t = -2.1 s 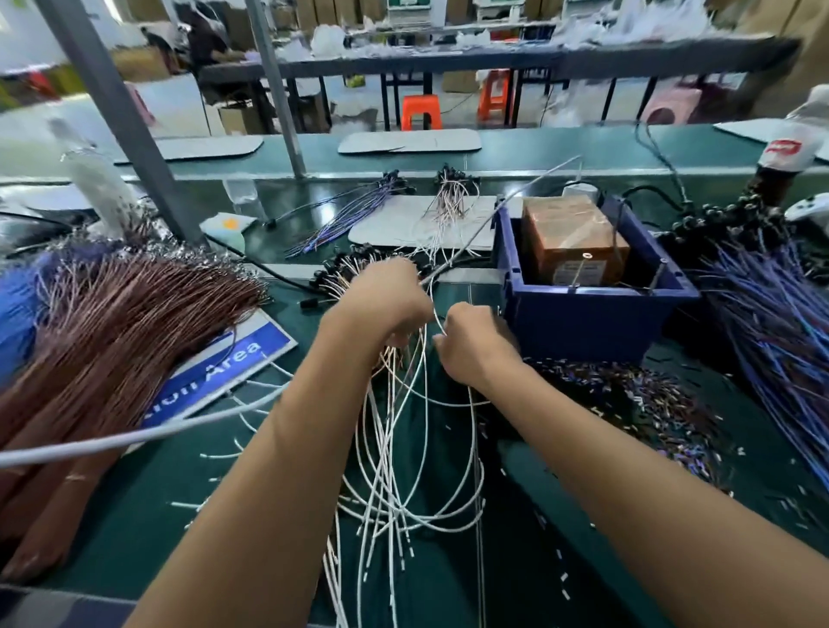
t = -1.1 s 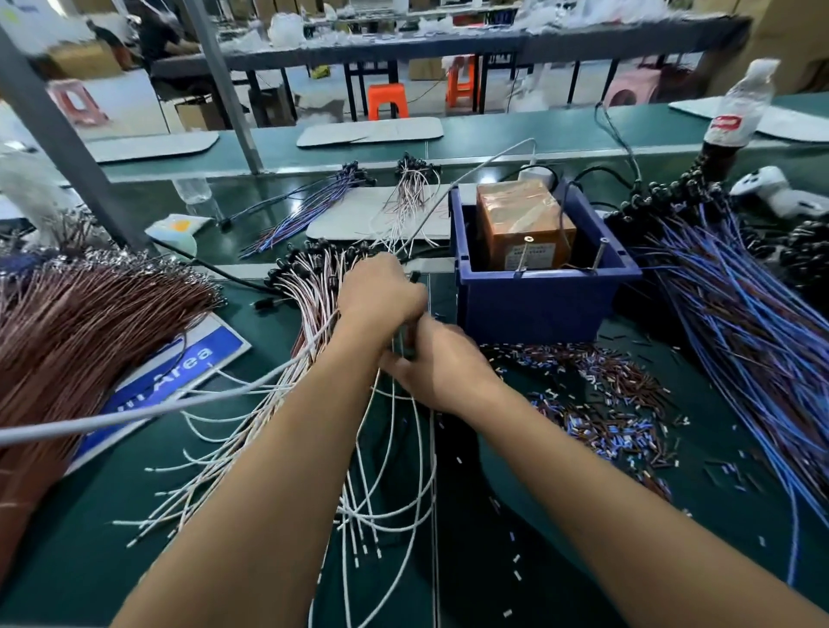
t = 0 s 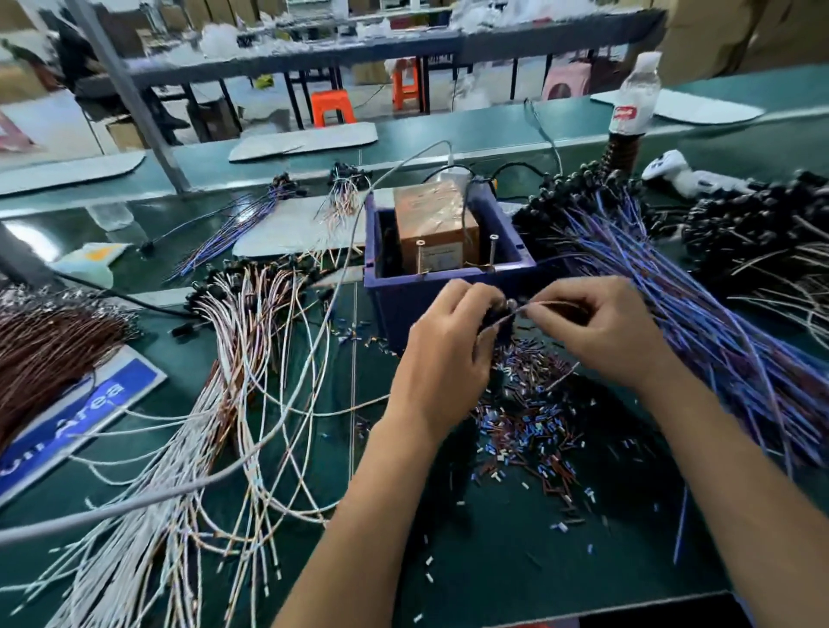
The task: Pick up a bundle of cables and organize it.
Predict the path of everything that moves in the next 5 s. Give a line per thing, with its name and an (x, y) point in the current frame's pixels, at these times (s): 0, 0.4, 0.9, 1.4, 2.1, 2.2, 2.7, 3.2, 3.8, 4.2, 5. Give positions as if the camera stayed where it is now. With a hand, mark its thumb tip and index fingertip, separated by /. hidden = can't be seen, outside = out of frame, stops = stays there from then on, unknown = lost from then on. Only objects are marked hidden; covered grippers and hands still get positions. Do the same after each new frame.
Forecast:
white and brown lamp cable: (505, 317) (516, 329) (489, 302) (499, 289) (499, 317) (499, 361) (499, 389) (508, 383) (489, 394) (502, 346) (475, 309)
left hand: (489, 329)/(495, 304) (491, 343)/(492, 349) (465, 323)/(470, 344) (442, 299)/(478, 303) (455, 297)/(492, 307) (486, 313)/(525, 321) (489, 321)/(496, 359) (494, 322)/(524, 343) (482, 309)/(509, 331) (476, 301)/(514, 307) (413, 287)/(420, 297)
right hand: (526, 313)/(530, 324) (521, 331)/(525, 336) (555, 310)/(535, 280) (644, 275)/(609, 253) (564, 310)/(554, 352) (524, 340)/(521, 381) (530, 302)/(512, 336) (533, 304)/(529, 314) (517, 320)/(498, 318) (551, 288)/(534, 299) (533, 260)/(526, 250)

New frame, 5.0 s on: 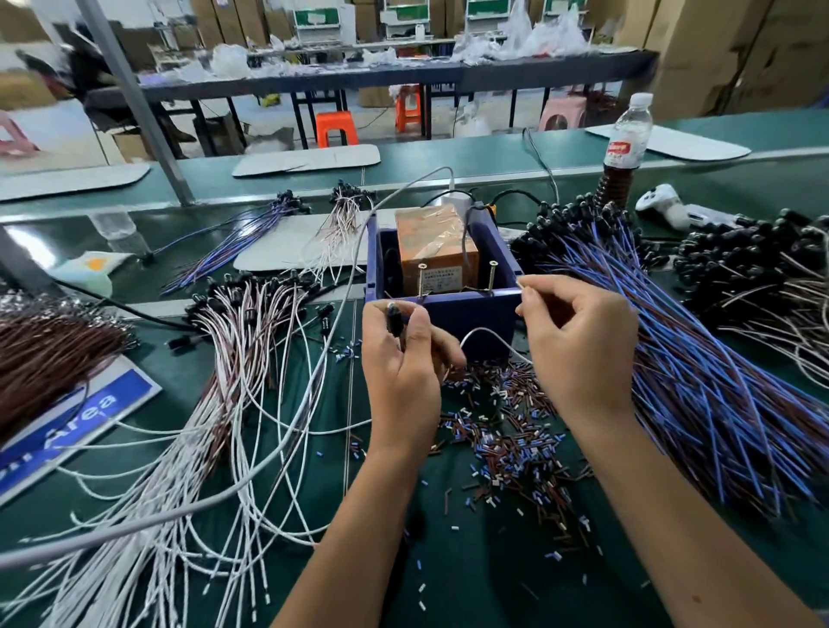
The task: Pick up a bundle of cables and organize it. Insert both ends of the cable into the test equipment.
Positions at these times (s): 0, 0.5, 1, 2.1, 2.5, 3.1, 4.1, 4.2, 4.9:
white and brown lamp cable: (474, 331) (456, 338) (453, 337) outside outside hidden hidden hidden hidden
left hand: (415, 308)/(421, 318) (397, 316)/(427, 318) (404, 307)/(415, 311) (788, 254)/(796, 290) outside outside (731, 278)/(729, 268) (737, 281)/(724, 276) (581, 400)/(604, 389)
right hand: (532, 286)/(525, 276) (519, 277)/(512, 275) (511, 281)/(504, 276) outside outside outside (787, 299)/outside (781, 304)/outside (605, 308)/(601, 313)

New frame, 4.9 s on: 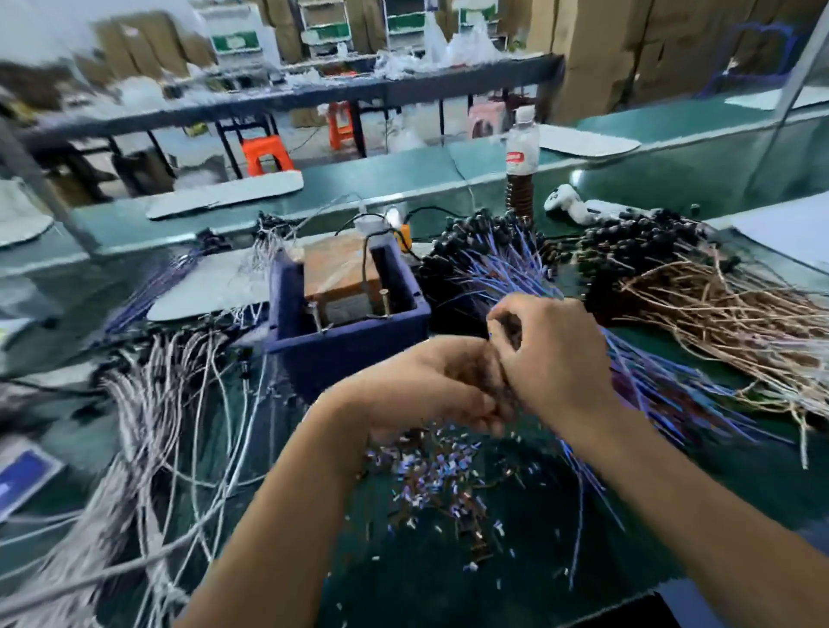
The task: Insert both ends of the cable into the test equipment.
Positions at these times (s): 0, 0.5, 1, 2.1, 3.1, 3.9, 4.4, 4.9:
white and brown lamp cable: hidden hidden (224, 441) (280, 376) (359, 430) (406, 430) (397, 481) (396, 456)
left hand: (477, 412)/(492, 400) (199, 431)/(221, 435) (233, 390)/(214, 404) (209, 314)/(186, 331) (247, 304)/(247, 350) (395, 386)/(386, 398) (402, 384)/(406, 408) (376, 370)/(385, 389)
right hand: (494, 319)/(493, 324) (255, 424)/(261, 433) (216, 435)/(238, 442) (263, 400)/(247, 383) (393, 384)/(359, 352) (437, 348)/(405, 362) (403, 363)/(397, 365) (435, 332)/(435, 337)

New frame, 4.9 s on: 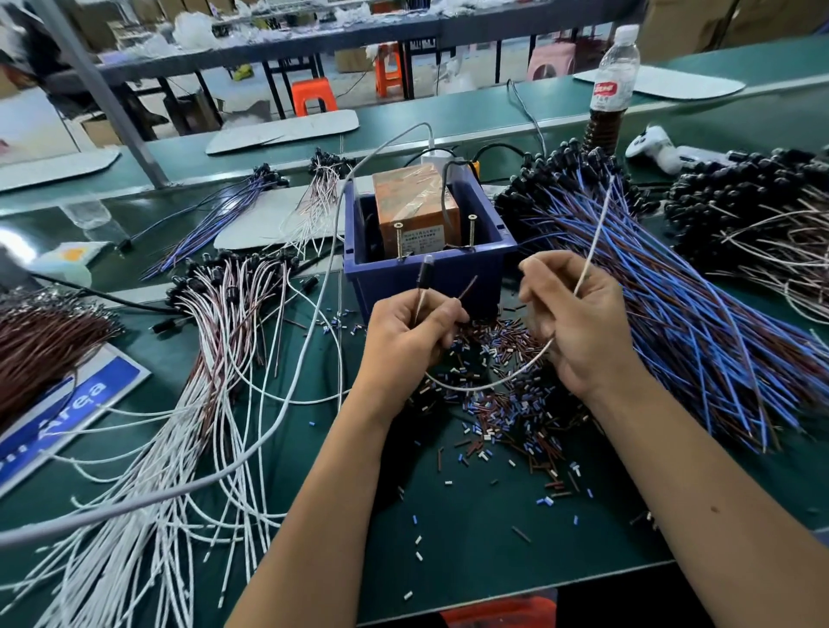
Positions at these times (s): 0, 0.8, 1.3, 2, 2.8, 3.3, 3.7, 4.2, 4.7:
white and brown lamp cable: (473, 388) (478, 448) (442, 431) (408, 410) (447, 404) (442, 402) (442, 399) (575, 358) outside
left hand: (456, 301)/(466, 321) (491, 309)/(503, 324) (486, 310)/(491, 331) (459, 296)/(447, 318) (396, 270)/(395, 273) (381, 274)/(389, 273) (373, 277)/(381, 272) (526, 219)/(539, 210) outside
right hand: (524, 264)/(523, 271) (499, 283)/(456, 271) (508, 269)/(471, 272) (527, 264)/(503, 271) (509, 275)/(499, 272) (506, 271)/(491, 264) (507, 272)/(492, 265) (700, 199)/(687, 195) outside

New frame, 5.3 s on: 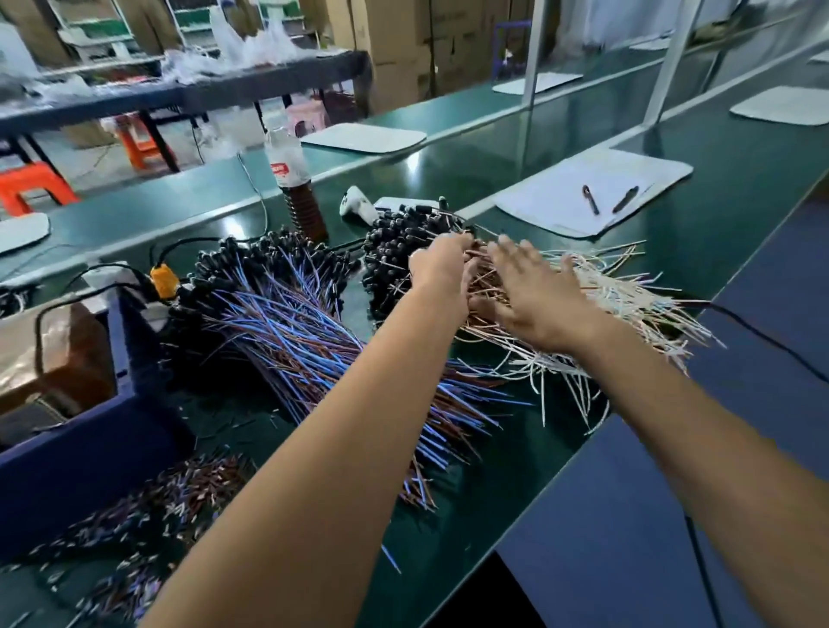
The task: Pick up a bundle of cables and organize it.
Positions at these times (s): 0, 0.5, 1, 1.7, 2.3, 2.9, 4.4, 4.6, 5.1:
white and brown lamp cable: hidden hidden hidden hidden hidden outside outside outside (44, 483)
left hand: (475, 244)/(466, 245) (312, 426)/(334, 445) outside outside outside outside outside outside outside
right hand: (470, 297)/(493, 243) (441, 280)/(491, 239) outside outside outside outside outside outside (38, 474)/(19, 487)

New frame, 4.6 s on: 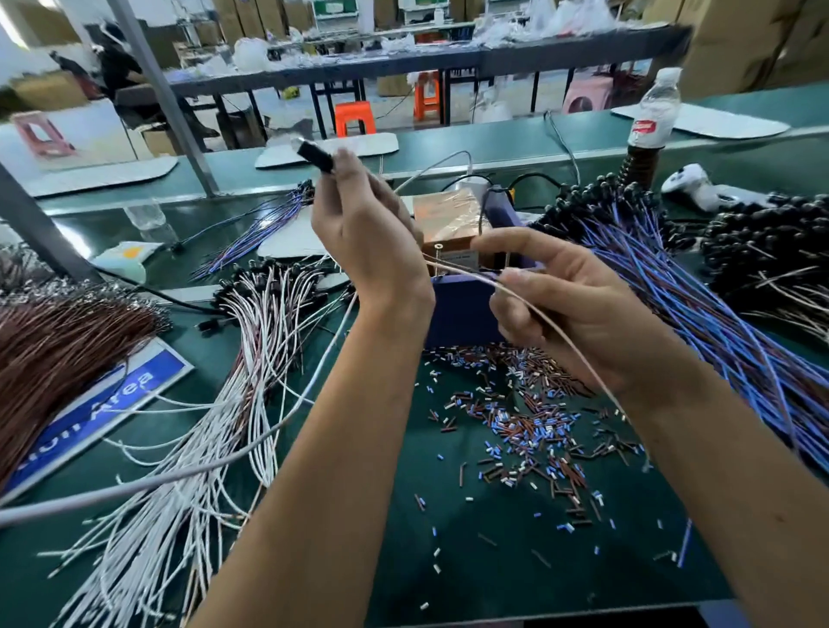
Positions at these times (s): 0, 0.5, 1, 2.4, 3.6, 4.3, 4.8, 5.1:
white and brown lamp cable: (473, 276) (523, 301) (531, 316) (516, 342) (469, 398) (509, 385) (510, 388) (493, 361)
left hand: (346, 159)/(373, 194) (488, 297)/(483, 305) (499, 334)/(498, 344) (486, 316)/(514, 336) (485, 315)/(494, 343) (490, 303)/(516, 330) (479, 295)/(488, 338) (433, 300)/(460, 275)
right hand: (503, 280)/(472, 257) (525, 293)/(502, 297) (519, 306)/(523, 324) (652, 250)/(627, 268) (539, 287)/(538, 315) (523, 322)/(514, 323) (543, 295)/(540, 302) (562, 265)/(554, 270)

